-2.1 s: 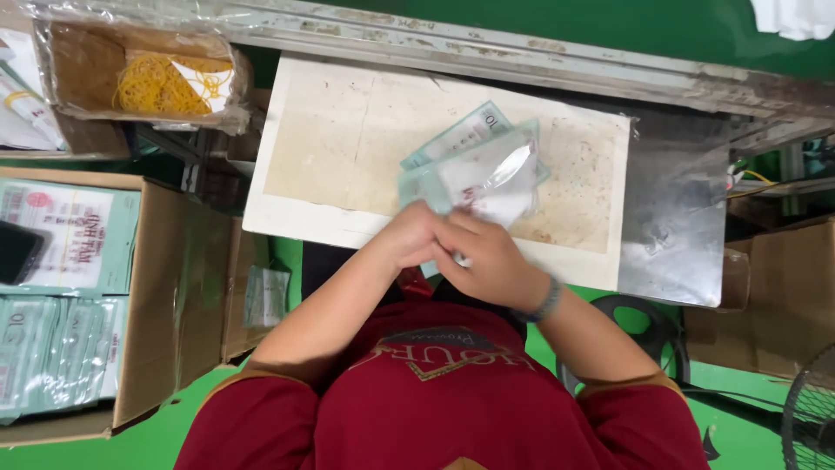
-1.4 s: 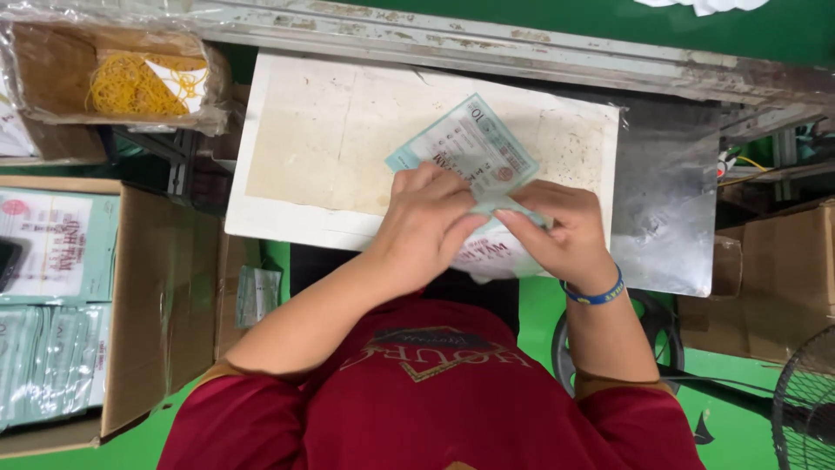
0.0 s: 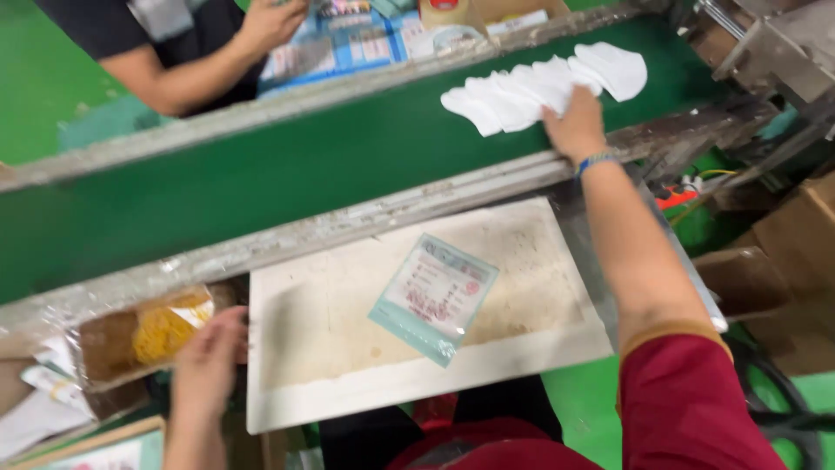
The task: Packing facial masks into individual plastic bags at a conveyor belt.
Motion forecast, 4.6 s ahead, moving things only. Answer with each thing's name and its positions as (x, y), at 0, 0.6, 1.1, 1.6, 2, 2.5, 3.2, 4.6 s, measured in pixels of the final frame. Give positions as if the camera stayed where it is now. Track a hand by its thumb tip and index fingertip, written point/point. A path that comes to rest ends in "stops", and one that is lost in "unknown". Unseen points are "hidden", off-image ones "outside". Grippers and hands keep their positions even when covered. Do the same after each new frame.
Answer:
teal printed plastic bag: (434, 298) (434, 298) (434, 298) (434, 298) (434, 298) (434, 298) (436, 260) (417, 291)
stack of white masks: (524, 94) (432, 131) (401, 187) (342, 355) (359, 355) (354, 405) (419, 384) (389, 322)
left hand: (226, 319)/(233, 308) (419, 137)/(390, 149) (411, 216)/(336, 145) (376, 377)/(338, 321) (366, 375)/(348, 333) (369, 411)/(371, 383) (430, 373)/(438, 337) (405, 347)/(411, 324)
right hand: (544, 118)/(571, 94) (436, 145)/(461, 130) (444, 193)/(435, 179) (381, 353)/(376, 313) (382, 361)/(372, 335) (435, 334)/(434, 330) (442, 296)/(441, 286) (418, 361)/(400, 321)

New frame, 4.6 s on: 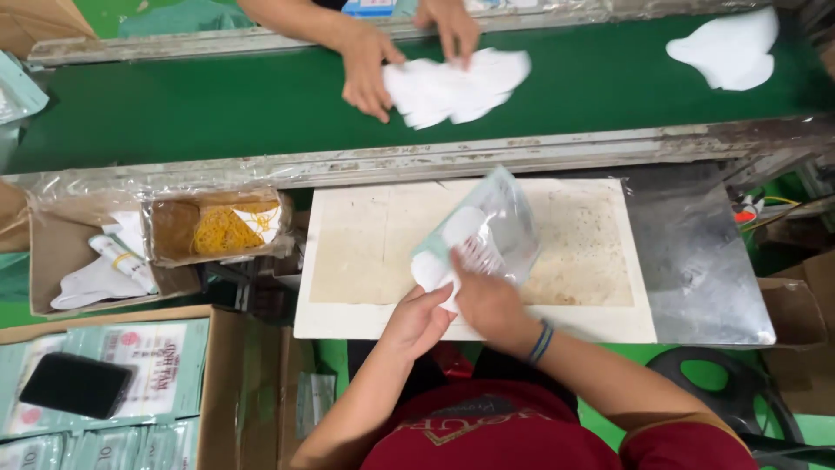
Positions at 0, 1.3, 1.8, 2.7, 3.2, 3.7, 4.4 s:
teal printed plastic bag: (485, 235) (485, 282) (507, 318) (27, 6) hidden hidden hidden
stack of white masks: (450, 258) (496, 299) (524, 319) outside hidden hidden hidden
left hand: (446, 292)/(453, 273) (466, 301)/(478, 277) (496, 280)/(483, 274) (69, 130)/(73, 133) (272, 210)/(276, 204) (373, 264)/(363, 240) (373, 252)/(366, 236)
right hand: (457, 307)/(450, 265) (504, 285)/(492, 265) (542, 268)/(541, 264) outside outside outside outside

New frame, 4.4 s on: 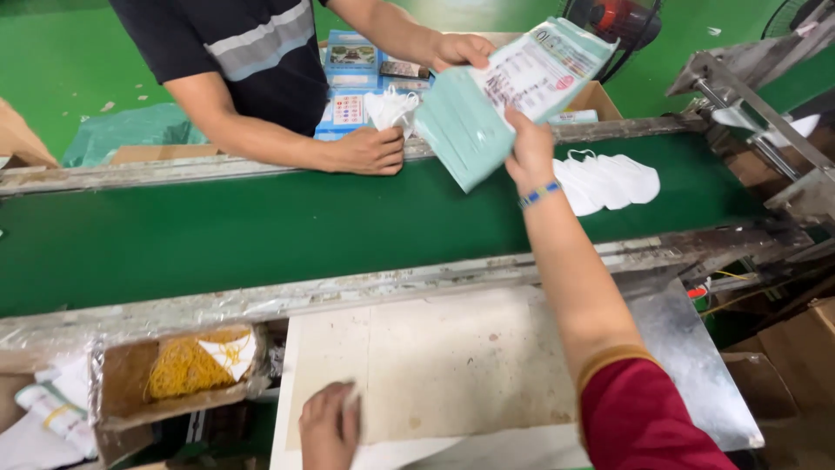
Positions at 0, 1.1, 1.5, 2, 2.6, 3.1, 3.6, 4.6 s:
stack of teal plastic bags: (511, 99) (463, 431) (469, 385) stops
stack of white masks: (605, 183) (605, 183) (605, 183) (530, 192) (446, 226) (344, 405) (350, 466) outside
left hand: (353, 402)/(345, 382) (177, 342)/(175, 336) (204, 372)/(196, 356) (413, 330)/(401, 299) (450, 247)/(410, 205) (356, 460)/(299, 379) (347, 451)/(340, 418) outside/(465, 463)
right hand: (512, 108)/(512, 94) (495, 419)/(476, 397) (511, 360)/(529, 336) (544, 212)/(567, 208) (492, 234)/(492, 222) (376, 438)/(363, 395) (369, 444)/(361, 425) (486, 383)/(479, 370)

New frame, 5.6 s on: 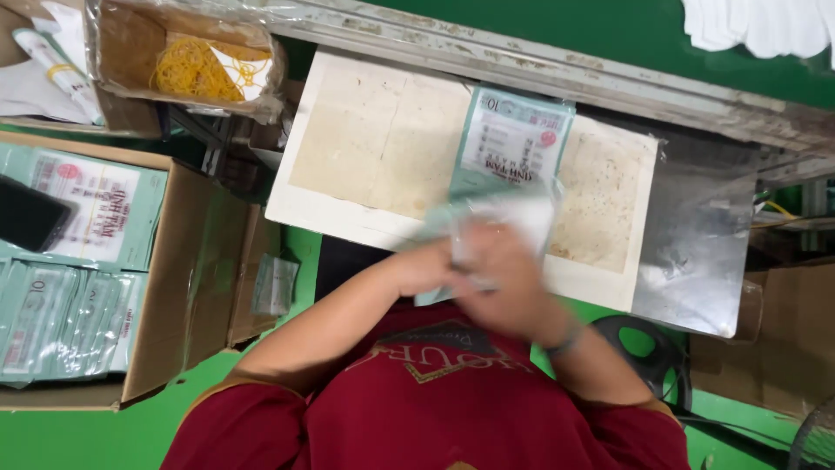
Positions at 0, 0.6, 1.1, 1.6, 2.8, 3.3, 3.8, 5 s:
stack of teal plastic bags: (509, 150) (509, 150) (509, 150) (509, 150) (509, 150) (509, 150) (505, 180) (519, 176)
stack of white masks: (502, 228) (490, 275) (500, 283) (485, 269) (499, 275) outside hidden hidden
teal printed plastic bag: (493, 225) (494, 260) (506, 269) (492, 256) (513, 262) outside hidden hidden
stack of white masks: hidden hidden hidden (786, 50) (786, 50) (786, 50) (786, 50) outside
left hand: (477, 263)/(494, 224) (481, 247)/(471, 242) (479, 252)/(463, 250) (479, 250)/(470, 229) (492, 264)/(480, 247) outside (452, 196)/(442, 155) (418, 187)/(427, 165)
right hand: (455, 265)/(450, 231) (502, 246)/(501, 240) (542, 251)/(541, 242) (521, 244)/(523, 237) (578, 223)/(567, 216) (655, 183)/(640, 193) (551, 209)/(564, 192) (720, 19)/(762, 19)

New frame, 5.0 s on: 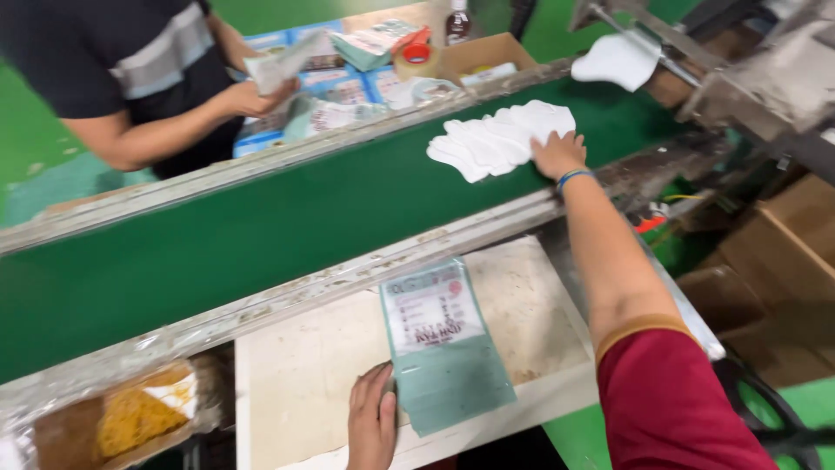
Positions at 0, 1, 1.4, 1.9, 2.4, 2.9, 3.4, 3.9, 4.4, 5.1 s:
stack of white masks: (501, 138) (406, 210) (352, 460) outside outside outside outside (401, 468) outside outside
teal printed plastic bag: hidden hidden hidden hidden hidden hidden (443, 311) (488, 319) (432, 395) (473, 458)
left hand: (383, 387)/(381, 362) (391, 228)/(346, 182) (352, 436)/(305, 366) (347, 446)/(335, 415) outside/(332, 428) (379, 453)/(375, 421) (462, 461)/(459, 433) (416, 405)/(413, 378) (428, 424)/(433, 395) (450, 457)/(436, 445)
right hand: (518, 140)/(543, 124) (422, 206)/(427, 187) (384, 434)/(347, 397) (367, 450)/(358, 421) (372, 456)/(356, 433) (477, 380)/(464, 363) (461, 352)/(453, 340) (452, 355)/(436, 353) (426, 463)/(409, 445) (474, 440)/(470, 430)

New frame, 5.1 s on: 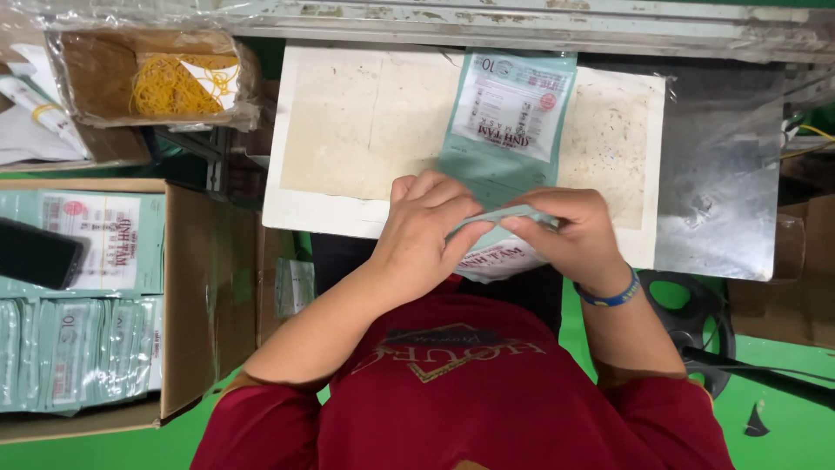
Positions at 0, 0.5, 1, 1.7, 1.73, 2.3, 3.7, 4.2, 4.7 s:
stack of white masks: (502, 257) (521, 256) (516, 279) hidden hidden hidden hidden hidden hidden
teal printed plastic bag: (502, 242) (522, 240) (518, 263) hidden hidden hidden hidden hidden hidden
left hand: (483, 229)/(473, 213) (496, 233)/(478, 213) (484, 232)/(475, 229) (93, 25)/(137, 33) (137, 44)/(177, 54) (386, 155)/(372, 135) unknown
right hand: (508, 228)/(508, 219) (554, 217)/(550, 210) (554, 237)/(546, 229) (655, 130)/(637, 151) (646, 133)/(630, 154) (572, 166)/(589, 149) (528, 192)/(546, 159) (526, 206)/(544, 174) (527, 203)/(544, 172)

